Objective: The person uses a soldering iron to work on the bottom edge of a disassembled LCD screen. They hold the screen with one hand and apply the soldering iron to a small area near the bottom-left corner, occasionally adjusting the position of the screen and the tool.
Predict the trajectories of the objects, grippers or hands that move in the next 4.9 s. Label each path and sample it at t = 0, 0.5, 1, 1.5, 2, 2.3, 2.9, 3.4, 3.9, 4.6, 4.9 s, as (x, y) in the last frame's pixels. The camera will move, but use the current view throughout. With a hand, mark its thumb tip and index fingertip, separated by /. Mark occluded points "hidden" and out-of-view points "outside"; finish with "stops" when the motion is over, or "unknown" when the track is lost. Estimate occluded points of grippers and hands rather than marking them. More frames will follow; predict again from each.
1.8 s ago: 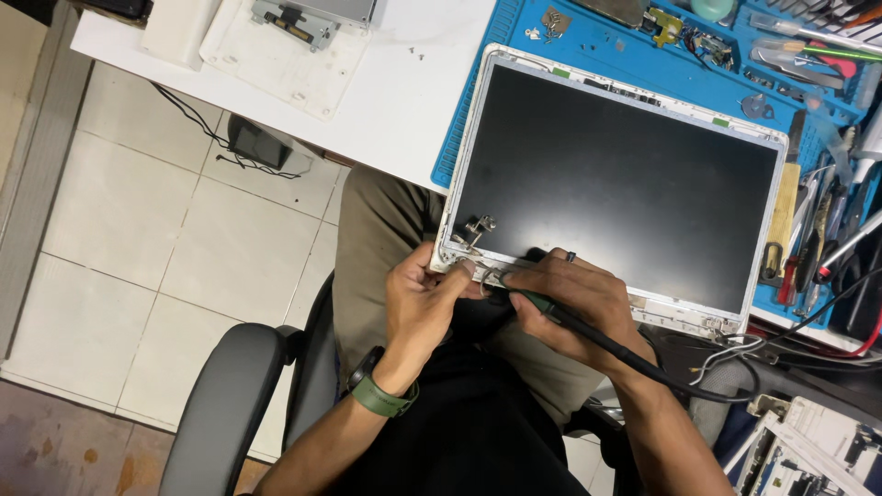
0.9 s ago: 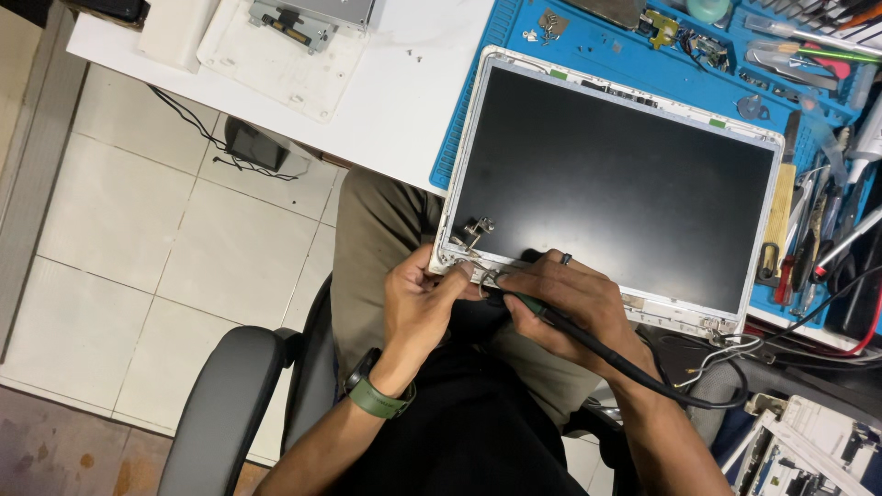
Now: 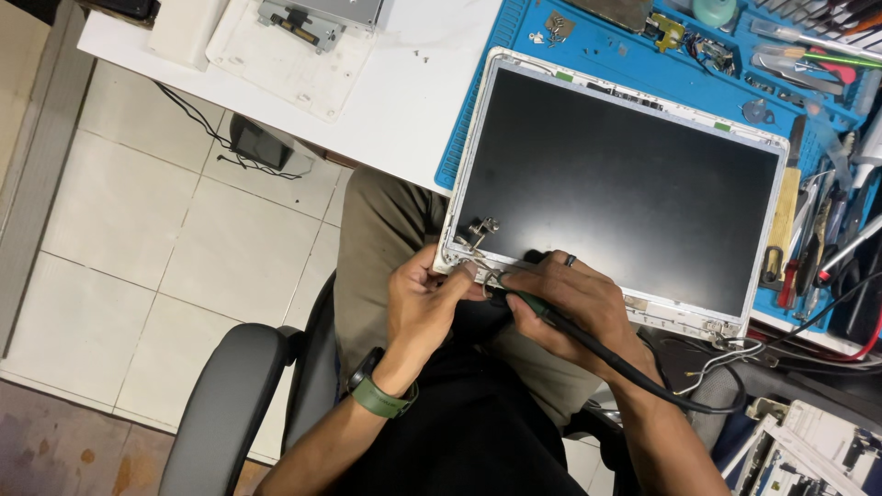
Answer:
green and black soldering iron: (549, 313) (560, 313) (569, 309) (564, 311) (559, 319) (564, 317) (563, 316) (564, 317) (566, 317) (570, 311) (566, 309)
right hand: (508, 295)/(500, 286) (513, 297)/(506, 288) (525, 297)/(516, 287) (517, 297)/(509, 284) (519, 305)/(511, 294) (522, 302)/(515, 294) (520, 302)/(515, 292) (524, 302)/(516, 291) (523, 301)/(517, 288) (527, 296)/(517, 289) (523, 293)/(513, 286)

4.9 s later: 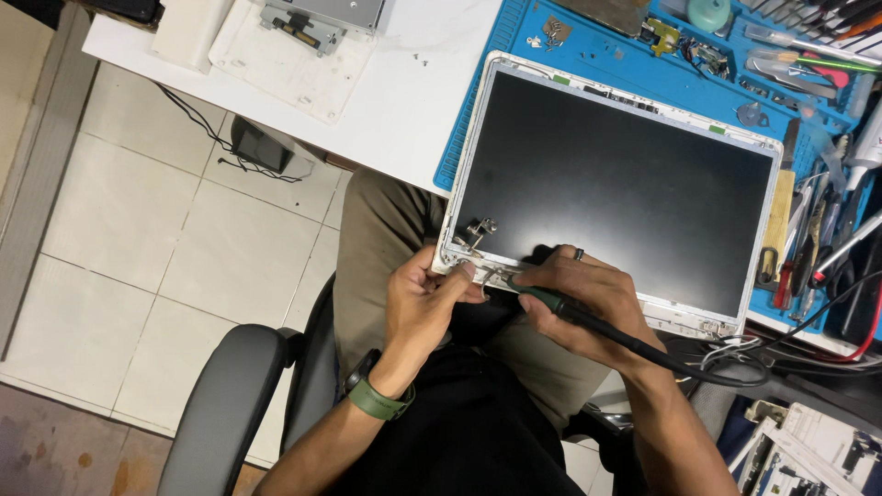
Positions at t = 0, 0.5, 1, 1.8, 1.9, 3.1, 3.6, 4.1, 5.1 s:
green and black soldering iron: (562, 307) (553, 306) (632, 319) (566, 345) (542, 341) (526, 329) (518, 339) (525, 334) (536, 337)
left hand: (468, 268)/(467, 262) (469, 268)/(468, 262) (462, 259)/(469, 268) (433, 254)/(452, 249) stops
right hand: (520, 292)/(510, 285) (510, 291)/(500, 279) (591, 297)/(591, 281) (522, 325)/(523, 311) (501, 320)/(503, 308) (488, 301)/(484, 288) (486, 311)/(484, 302) (493, 308)/(493, 300) (501, 312)/(501, 301)

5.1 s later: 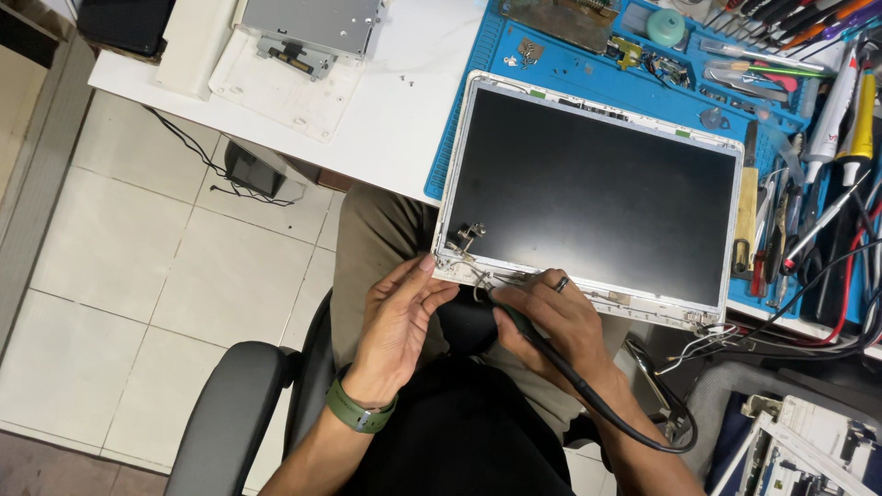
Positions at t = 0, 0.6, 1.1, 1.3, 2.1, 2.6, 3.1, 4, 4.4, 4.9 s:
green and black soldering iron: (528, 331) (531, 333) (529, 338) (530, 336) (637, 348) (620, 324) (601, 280) (597, 281) stops
left hand: (429, 262)/(439, 258) (413, 260)/(466, 274) (422, 261)/(466, 276) (423, 261)/(465, 276) (421, 250)/(441, 244) (417, 258)/(419, 247) (426, 262)/(428, 256) (439, 270)/(429, 251) stops
right hand: (494, 310)/(493, 299) (496, 309)/(498, 302) (496, 313)/(494, 306) (498, 310)/(498, 305) (615, 354)/(631, 324) (605, 329)/(609, 298) (588, 267)/(591, 248) (582, 272)/(582, 250) stops

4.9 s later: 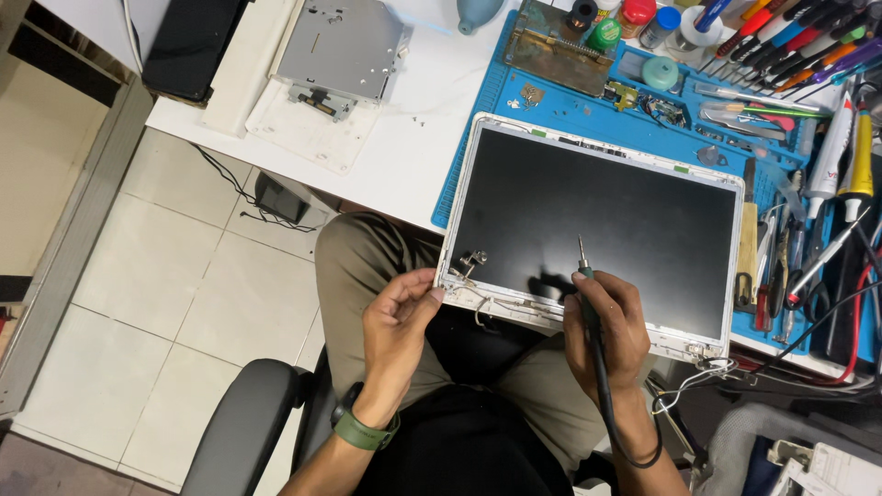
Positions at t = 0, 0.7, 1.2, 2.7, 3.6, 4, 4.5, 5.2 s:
green and black soldering iron: (588, 304) (588, 307) (586, 307) (582, 309) (579, 310) (579, 307) (590, 305) (451, 290)
left hand: (446, 292)/(437, 271) (445, 289)/(447, 284) (432, 284)/(451, 292) (434, 286)/(448, 289) (451, 290)/(452, 290) (423, 286)/(422, 268) (439, 302)/(447, 263) (447, 308)/(432, 257)
right hand: (575, 297)/(575, 276) (576, 296)/(574, 276) (573, 299)/(570, 276) (568, 299)/(572, 282) (566, 300)/(563, 279) (566, 296)/(564, 275) (579, 299)/(576, 275) (424, 285)/(415, 279)

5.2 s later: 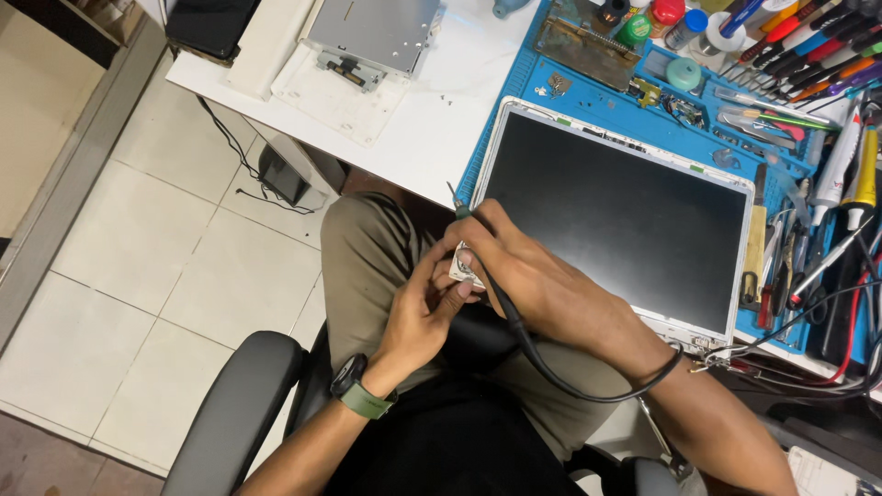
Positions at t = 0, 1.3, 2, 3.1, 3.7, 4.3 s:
green and black soldering iron: (482, 262) (464, 255) (453, 259) (531, 280) (524, 336) (506, 331)
left hand: (466, 286)/(452, 235) (467, 284)/(456, 243) (466, 283)/(464, 257) (468, 279)/(460, 243) (471, 264)/(470, 275) (467, 267)/(470, 281)
right hand: (457, 255)/(445, 250) (440, 246)/(433, 232) (434, 256)/(427, 239) (503, 283)/(487, 258) (513, 326)/(518, 319) (488, 315)/(500, 311)

